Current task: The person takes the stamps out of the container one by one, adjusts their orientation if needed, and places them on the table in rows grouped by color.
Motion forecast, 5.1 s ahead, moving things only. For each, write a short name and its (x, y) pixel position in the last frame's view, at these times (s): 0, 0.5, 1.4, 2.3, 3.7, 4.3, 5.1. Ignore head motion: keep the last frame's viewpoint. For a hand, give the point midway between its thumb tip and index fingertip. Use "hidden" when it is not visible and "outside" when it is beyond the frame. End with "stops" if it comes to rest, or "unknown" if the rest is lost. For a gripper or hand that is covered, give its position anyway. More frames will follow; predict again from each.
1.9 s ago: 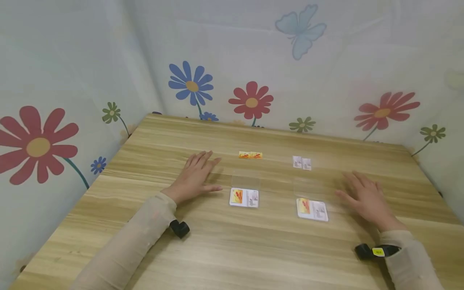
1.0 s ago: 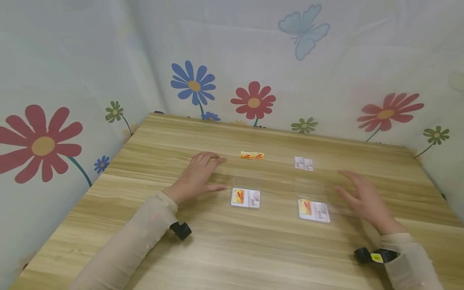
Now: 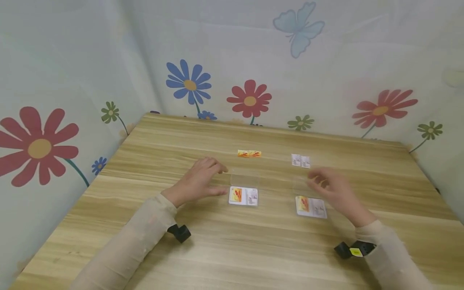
left hand: (223, 181) (224, 188) (226, 193) stops
right hand: (301, 178) (283, 183) (264, 186) (249, 188) (235, 190) stops

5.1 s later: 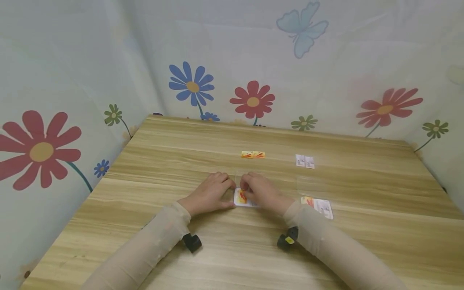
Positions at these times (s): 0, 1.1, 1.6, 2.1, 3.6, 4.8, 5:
yellow and red stamp: (242, 197) (241, 197) (244, 192) (249, 180) (263, 147) (272, 153) (272, 153)
right hand: (239, 190) (239, 190) (242, 185) (249, 175) (265, 145) (273, 152) (273, 153)

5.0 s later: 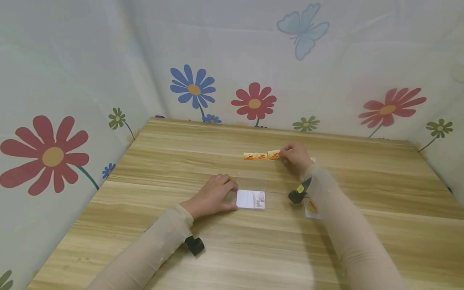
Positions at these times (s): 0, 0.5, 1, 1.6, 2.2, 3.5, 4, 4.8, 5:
right hand: (275, 154) (274, 157) (277, 153) (278, 146) (280, 146) (269, 172) (264, 182) (257, 191) (256, 192)

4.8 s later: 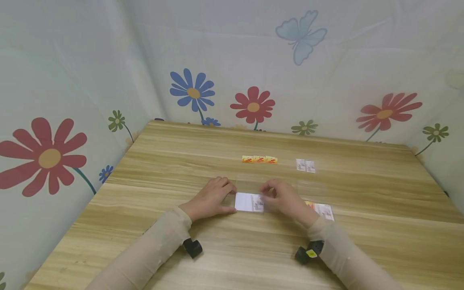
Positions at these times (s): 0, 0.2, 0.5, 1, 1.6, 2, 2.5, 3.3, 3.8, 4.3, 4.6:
pale purple stamp: (258, 203) (258, 203) (258, 203) (258, 203) (258, 204) (259, 206) (258, 205) (262, 198) (269, 190) (272, 181) (276, 176)
right hand: (256, 194) (255, 195) (254, 197) (255, 198) (256, 198) (256, 197) (257, 196) (263, 190) (268, 182) (272, 174) (277, 169)

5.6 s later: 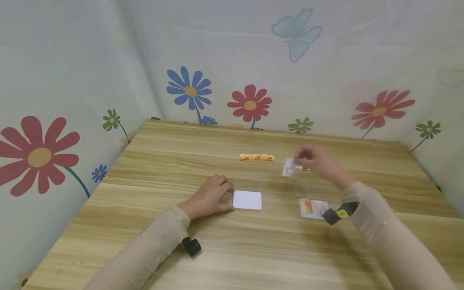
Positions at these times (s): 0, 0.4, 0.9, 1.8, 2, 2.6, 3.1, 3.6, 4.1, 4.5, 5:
pale purple stamp: (289, 167) (295, 164) (303, 162) (314, 162) (316, 161) (319, 164) stops
right hand: (289, 160) (294, 158) (301, 156) (310, 155) (311, 154) (314, 156) (314, 157) (312, 158) (311, 159) (312, 158) (315, 158)

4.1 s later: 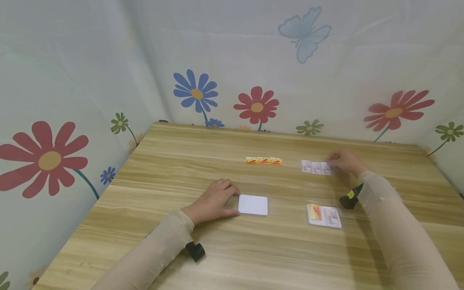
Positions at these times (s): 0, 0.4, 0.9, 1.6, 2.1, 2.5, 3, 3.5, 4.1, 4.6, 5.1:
left hand: (236, 202) (236, 202) (236, 203) (236, 203) (240, 200) (248, 197) (260, 198) (267, 199) (275, 203) (283, 207) (289, 209)
right hand: (320, 162) (321, 161) (324, 161) (326, 160) (329, 161) (328, 166) (329, 173) (328, 179) (323, 188) (320, 193) (318, 197)

